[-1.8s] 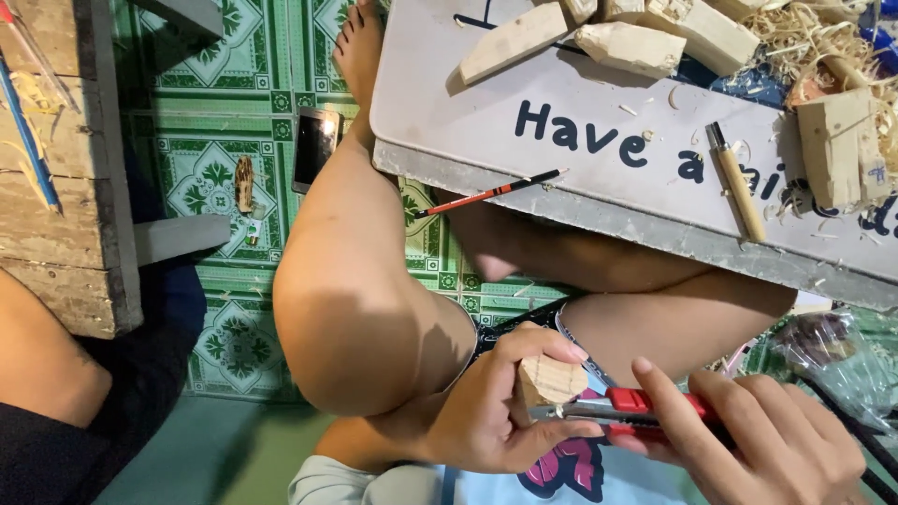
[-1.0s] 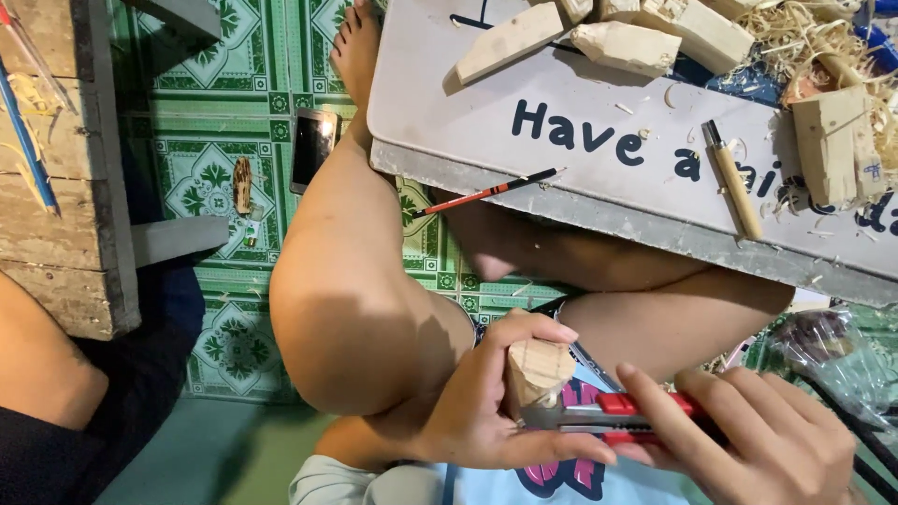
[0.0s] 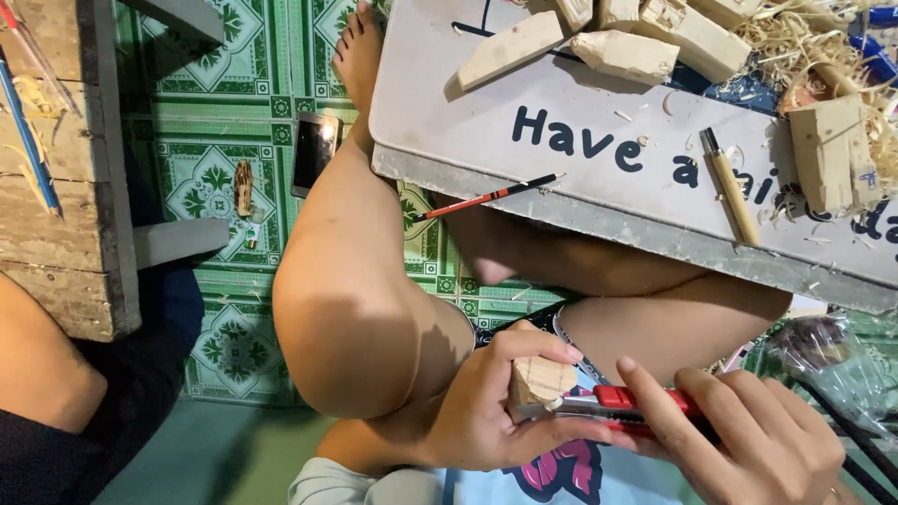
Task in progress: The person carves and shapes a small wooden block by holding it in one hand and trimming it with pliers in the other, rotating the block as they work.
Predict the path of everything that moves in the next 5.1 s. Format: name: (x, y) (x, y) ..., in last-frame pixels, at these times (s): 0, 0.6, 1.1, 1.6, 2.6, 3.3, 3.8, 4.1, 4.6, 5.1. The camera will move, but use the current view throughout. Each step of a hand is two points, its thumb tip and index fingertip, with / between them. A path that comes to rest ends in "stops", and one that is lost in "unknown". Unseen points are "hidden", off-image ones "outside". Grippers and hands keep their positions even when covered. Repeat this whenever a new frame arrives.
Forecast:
red utility knife: (634, 410) (629, 406) (646, 417) (649, 414) (646, 418) (642, 413) (641, 414) (640, 410) (626, 403) (627, 393)
left hand: (591, 434)/(562, 351) (592, 431)/(551, 349) (586, 443)/(566, 347) (592, 432)/(571, 353) (595, 453)/(567, 337) (599, 440)/(559, 354) (601, 456)/(552, 334) (597, 443)/(563, 336) (599, 429)/(552, 343) (598, 417)/(554, 332)
right hand: (630, 414)/(631, 369) (615, 395)/(629, 367) (636, 427)/(641, 374) (640, 420)/(642, 371) (636, 440)/(636, 373) (627, 419)/(637, 372) (626, 428)/(635, 373) (631, 415)/(632, 370) (614, 401)/(631, 364) (609, 389)/(628, 350)

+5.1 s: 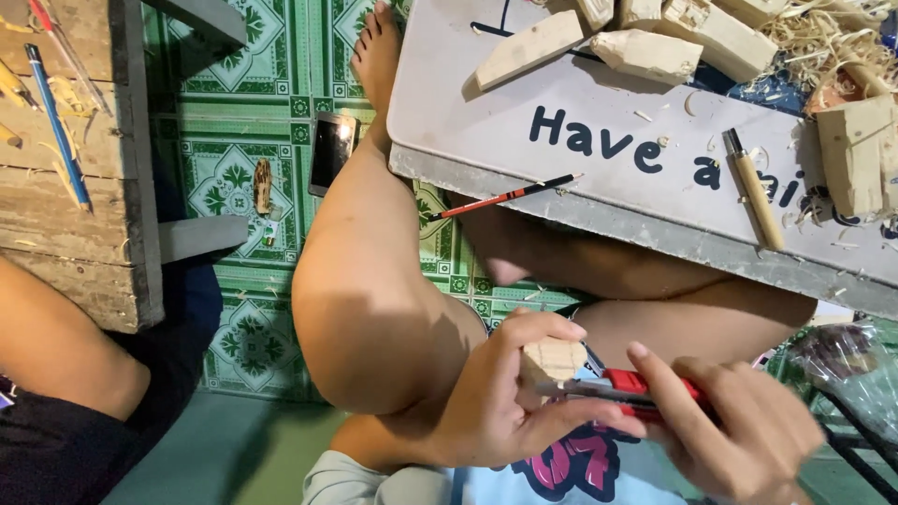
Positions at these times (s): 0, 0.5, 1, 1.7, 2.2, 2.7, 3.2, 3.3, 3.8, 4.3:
small carved wooden block: (550, 366) (569, 375) (555, 372) (554, 389) (547, 390) (554, 387) (553, 389) (549, 392) (554, 387) (548, 375)
red utility knife: (640, 394) (657, 407) (783, 404) (718, 180) (720, 214) (659, 423) (662, 433) (660, 436) (666, 429) (667, 422)
left hand: (610, 417)/(566, 330) (596, 430)/(591, 348) (604, 431)/(583, 337) (554, 371)/(591, 360) (538, 366)/(588, 323) (587, 481)/(602, 345) (584, 463)/(604, 354) (579, 482)/(599, 360) (588, 453)/(598, 349) (599, 451)/(569, 313)
right hand: (621, 390)/(641, 351) (654, 418)/(656, 363) (742, 425)/(793, 347) (725, 174)/(699, 162) (733, 218)/(701, 183) (654, 444)/(659, 372) (665, 456)/(664, 382) (659, 459)/(663, 381) (667, 443)/(674, 376) (660, 437)/(665, 375)

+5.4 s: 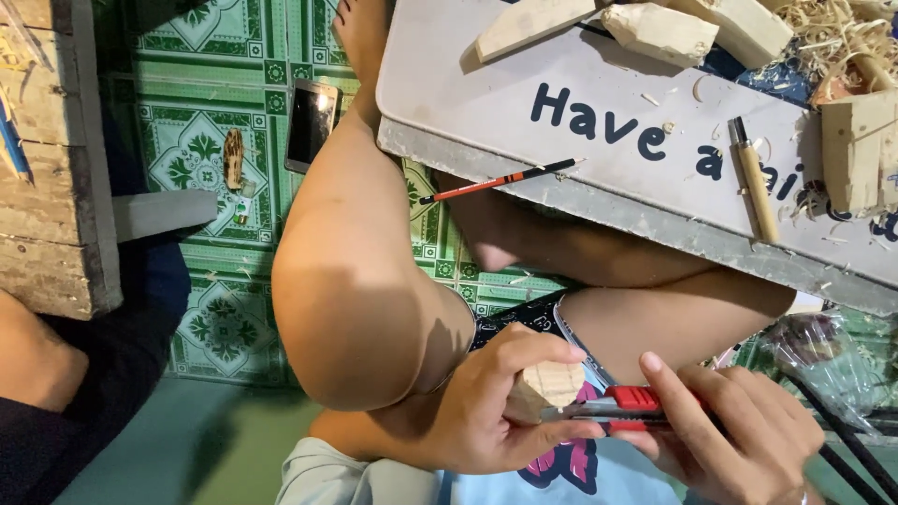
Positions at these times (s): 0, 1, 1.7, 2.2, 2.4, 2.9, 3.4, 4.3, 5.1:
small carved wooden block: (546, 387) (541, 376) (540, 378) (528, 388) (527, 375) (536, 372) (534, 374) (544, 377) (542, 378)
red utility knife: (638, 407) (640, 406) (630, 402) (767, 416) (721, 415) (683, 398) (635, 417) (636, 409) (640, 416)
left hand: (594, 434)/(569, 351) (598, 444)/(565, 329) (591, 429)/(561, 343) (589, 437)/(550, 354) (588, 434)/(545, 327) (575, 424)/(548, 293) (590, 461)/(544, 301) (587, 433)/(565, 321) (591, 444)/(562, 319)
right hand: (621, 410)/(649, 360) (627, 416)/(639, 358) (610, 401)/(640, 356) (739, 413)/(775, 358) (696, 420)/(724, 346) (647, 423)/(680, 338) (622, 436)/(631, 371) (629, 419)/(637, 364) (632, 426)/(637, 367)

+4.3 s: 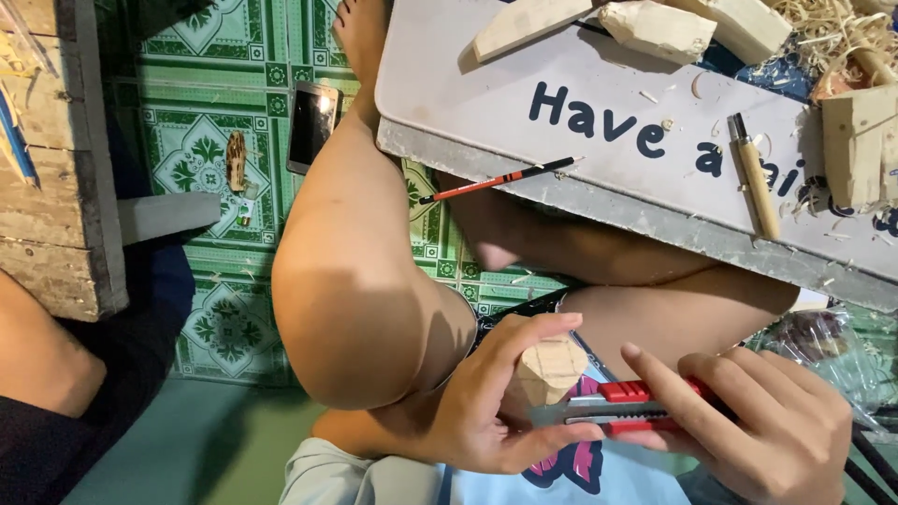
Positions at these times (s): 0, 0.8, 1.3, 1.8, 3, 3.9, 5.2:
left hand: (588, 431)/(565, 320) (592, 442)/(563, 317) (589, 438)/(563, 323) (593, 437)/(562, 351) (598, 467)/(550, 336) (594, 443)/(562, 346) (592, 438)/(562, 323)

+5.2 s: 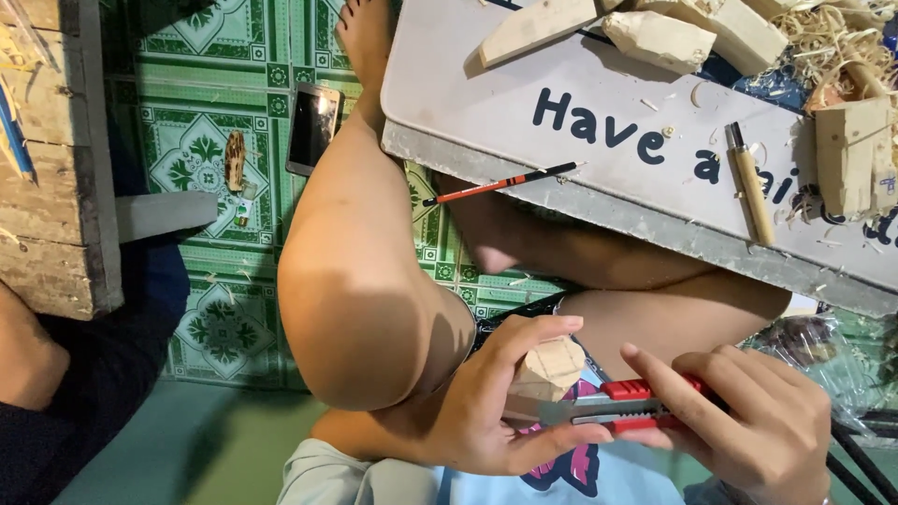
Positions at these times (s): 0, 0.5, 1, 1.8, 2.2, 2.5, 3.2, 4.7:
small carved wooden block: (546, 373) (549, 385) (549, 380) (552, 379) (550, 380) (550, 383) (552, 375) (563, 385)
left hand: (597, 435)/(568, 321) (599, 437)/(571, 352) (602, 432)/(570, 336) (602, 434)/(573, 332) (597, 438)/(572, 336) (599, 429)/(566, 344) (600, 428)/(573, 337) (604, 448)/(584, 340)
right hand: (623, 416)/(634, 360) (621, 408)/(638, 354) (626, 415)/(640, 362) (634, 415)/(639, 358) (635, 418)/(635, 363) (620, 406)/(637, 353) (632, 409)/(635, 349) (653, 434)/(643, 367)

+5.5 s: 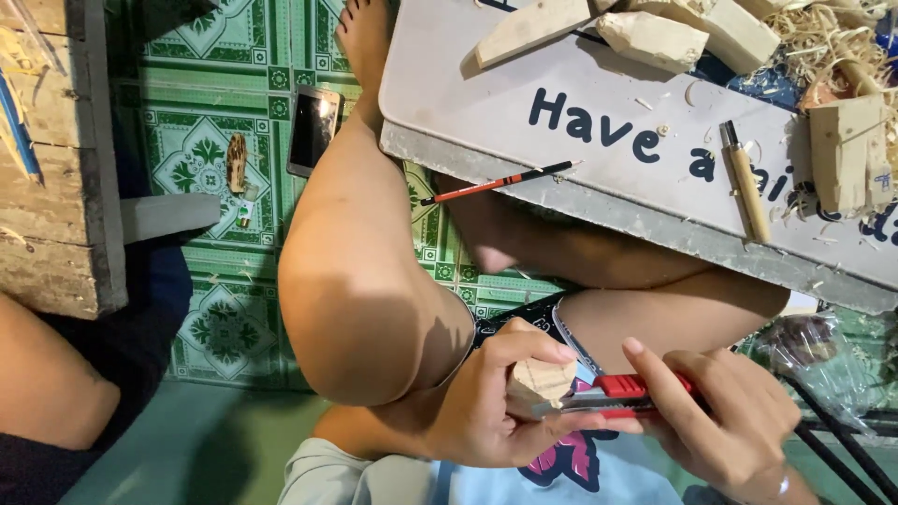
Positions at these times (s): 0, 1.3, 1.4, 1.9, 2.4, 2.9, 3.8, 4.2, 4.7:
small carved wooden block: (540, 384) (538, 393) (536, 384) (527, 360) (539, 369) (538, 407) stops
red utility knife: (627, 396) (715, 160) (712, 158) (716, 164) (716, 164) (701, 250) (575, 412) stops
left hand: (592, 420)/(553, 348) (518, 342)/(592, 334) (516, 342)/(583, 316) (517, 381)/(518, 280) (553, 417)/(540, 332) (539, 429)/(567, 357) (572, 454)/(554, 357) (584, 461)/(548, 356) (577, 461)/(556, 364)
right hand: (606, 398)/(633, 347) (688, 179)/(723, 147) (687, 179)/(724, 150) (690, 181)/(727, 154) (691, 183)/(729, 154) (706, 250)/(703, 212) (568, 422)/(569, 368) (573, 420)/(570, 366) (568, 427)/(571, 369)

